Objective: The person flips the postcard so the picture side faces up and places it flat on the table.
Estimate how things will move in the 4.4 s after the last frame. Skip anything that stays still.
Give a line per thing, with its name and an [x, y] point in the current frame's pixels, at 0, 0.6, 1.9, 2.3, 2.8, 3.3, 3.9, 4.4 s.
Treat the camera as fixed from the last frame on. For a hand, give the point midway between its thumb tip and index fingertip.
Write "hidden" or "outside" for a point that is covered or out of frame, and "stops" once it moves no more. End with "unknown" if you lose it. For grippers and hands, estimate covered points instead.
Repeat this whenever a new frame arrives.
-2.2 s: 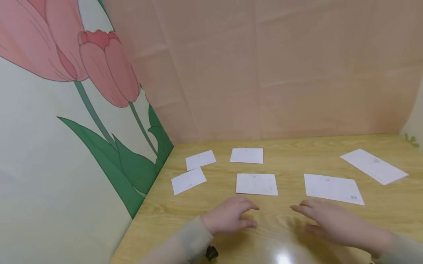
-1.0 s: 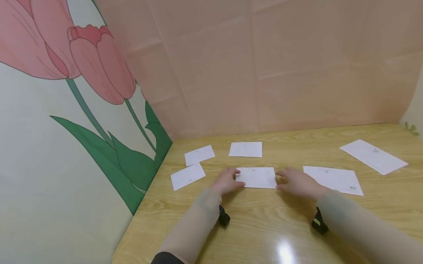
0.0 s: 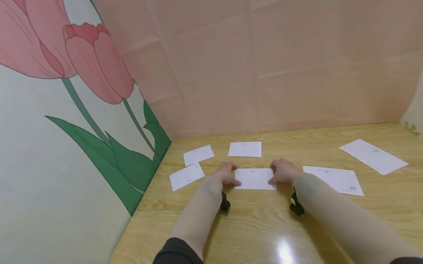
blue-bordered white postcard: [255, 179] [258, 183] [264, 192] [266, 191] [270, 189] [270, 185] [271, 181] [271, 181]
left hand: [247, 176] [249, 181] [255, 188] [254, 185] [255, 182] [255, 178] [256, 180] [257, 182]
right hand: [277, 177] [280, 181] [286, 188] [290, 185] [294, 181] [296, 177] [302, 182] [303, 184]

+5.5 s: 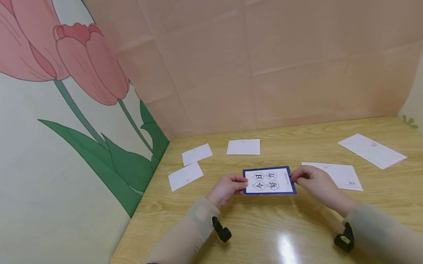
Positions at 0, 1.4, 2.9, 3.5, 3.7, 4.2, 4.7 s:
blue-bordered white postcard: [269, 181] [267, 193] [266, 197] [266, 195] [266, 194] stops
left hand: [256, 183] [255, 186] [256, 191] [258, 192] [266, 198] [274, 207] [274, 199]
right hand: [301, 179] [291, 186] [286, 200] [285, 208] [284, 209] [283, 212] [279, 219]

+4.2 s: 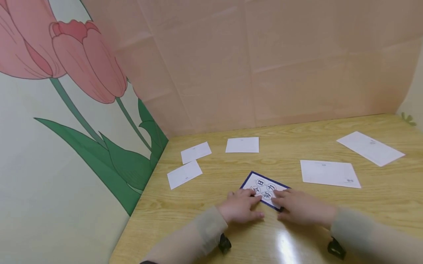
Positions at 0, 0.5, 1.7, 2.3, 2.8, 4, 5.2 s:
blue-bordered white postcard: [266, 191] [267, 189] [273, 177] [275, 173] [276, 171] [278, 157] [277, 145]
navy postcard with white lettering and white back: [243, 145] [243, 145] [243, 145] [243, 145] [243, 146] hidden [240, 167]
left hand: [273, 205] [272, 198] [245, 153] [254, 154] [258, 155] unknown
right hand: [281, 210] [278, 217] [278, 202] [280, 198] [280, 196] [280, 177] [281, 161]

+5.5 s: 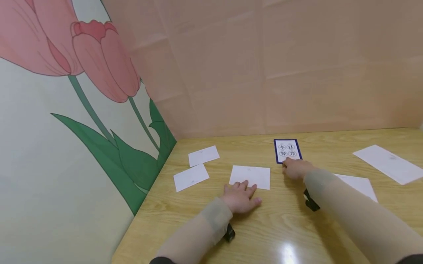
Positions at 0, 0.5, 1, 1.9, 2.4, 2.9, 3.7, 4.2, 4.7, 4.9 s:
navy postcard with white lettering and white back: [251, 177] [255, 182] [258, 186] [261, 187] [267, 192] [276, 200] [279, 202] stops
left hand: [267, 193] [273, 198] [278, 203] [282, 204] [290, 213] [300, 223] [280, 207] [269, 198] stops
right hand: [291, 167] [290, 161] [291, 160] [285, 176] [290, 192] [295, 198] [298, 200] [300, 201] stops

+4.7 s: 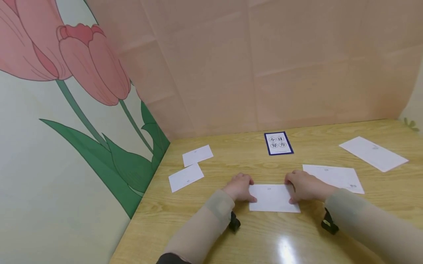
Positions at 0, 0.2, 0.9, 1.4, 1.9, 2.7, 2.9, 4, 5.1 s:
navy postcard with white lettering and white back: [274, 198] [273, 198] [274, 198] [273, 197] [274, 197] [273, 196] [273, 195] [270, 181] [272, 176]
left hand: [263, 193] [263, 194] [263, 193] [263, 193] [263, 193] [262, 188] [261, 187] [256, 173] [258, 177]
right hand: [294, 195] [294, 195] [295, 194] [295, 194] [294, 193] [294, 193] [294, 191] [295, 177] [297, 173]

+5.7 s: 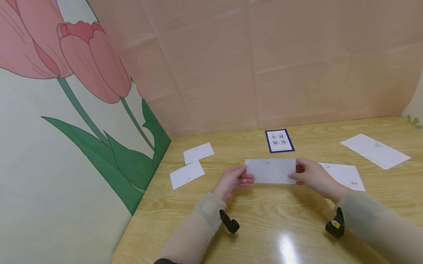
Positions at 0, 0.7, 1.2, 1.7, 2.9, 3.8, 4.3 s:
navy postcard with white lettering and white back: [271, 171] [271, 173] [271, 175] [270, 174] [270, 178] [267, 184] [266, 184]
left hand: [256, 169] [256, 169] [259, 174] [258, 174] [256, 174] [255, 180] [254, 179]

